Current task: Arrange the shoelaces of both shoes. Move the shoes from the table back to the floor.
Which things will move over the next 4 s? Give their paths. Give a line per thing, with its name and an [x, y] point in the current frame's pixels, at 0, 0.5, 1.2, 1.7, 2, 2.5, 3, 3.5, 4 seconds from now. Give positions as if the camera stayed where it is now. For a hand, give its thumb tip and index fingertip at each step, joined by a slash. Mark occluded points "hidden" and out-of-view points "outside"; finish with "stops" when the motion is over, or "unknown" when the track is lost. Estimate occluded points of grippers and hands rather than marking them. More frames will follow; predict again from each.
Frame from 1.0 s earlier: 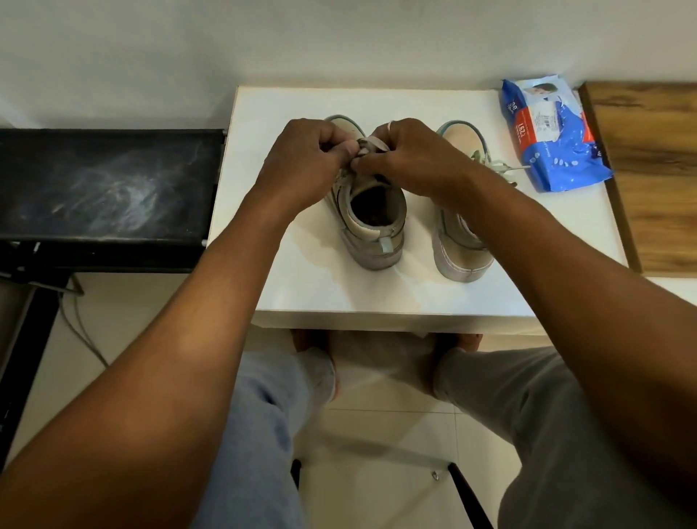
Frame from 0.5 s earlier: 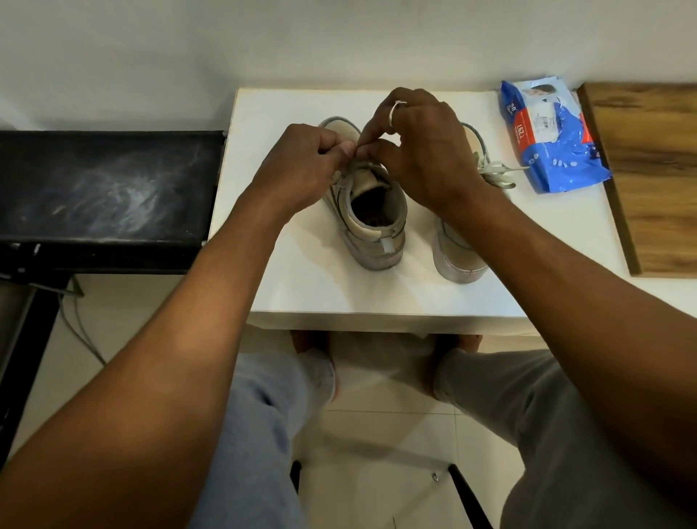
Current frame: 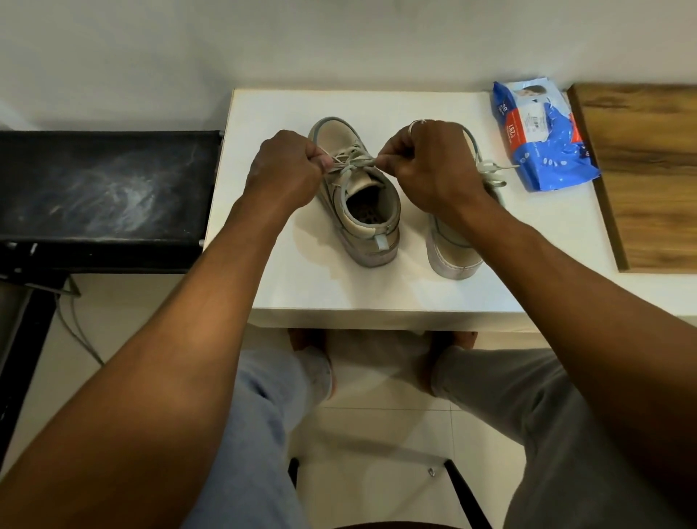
beige lace-up sneaker: [358, 191] [357, 192] [360, 194] [370, 199] [367, 199] [368, 201] [258, 184] [72, 171] [39, 175]
beige lace-up sneaker: [453, 224] [453, 224] [461, 202] [430, 204] [429, 204] [431, 208] [322, 191] [113, 171] [71, 171]
left hand: [326, 153]/[331, 158] [354, 137]/[325, 160] [366, 208]/[354, 172] [366, 214]/[371, 186] [372, 212]/[340, 174] [355, 225]/[356, 211] [238, 205]/[253, 189] [42, 184]/[66, 172] [10, 189]/[34, 187]
right hand: [373, 154]/[380, 158] [389, 141]/[405, 137] [459, 212]/[471, 180] [443, 216]/[446, 208] [434, 219]/[445, 203] [444, 225]/[450, 239] [352, 197]/[366, 211] [157, 170]/[170, 186] [100, 166]/[115, 180]

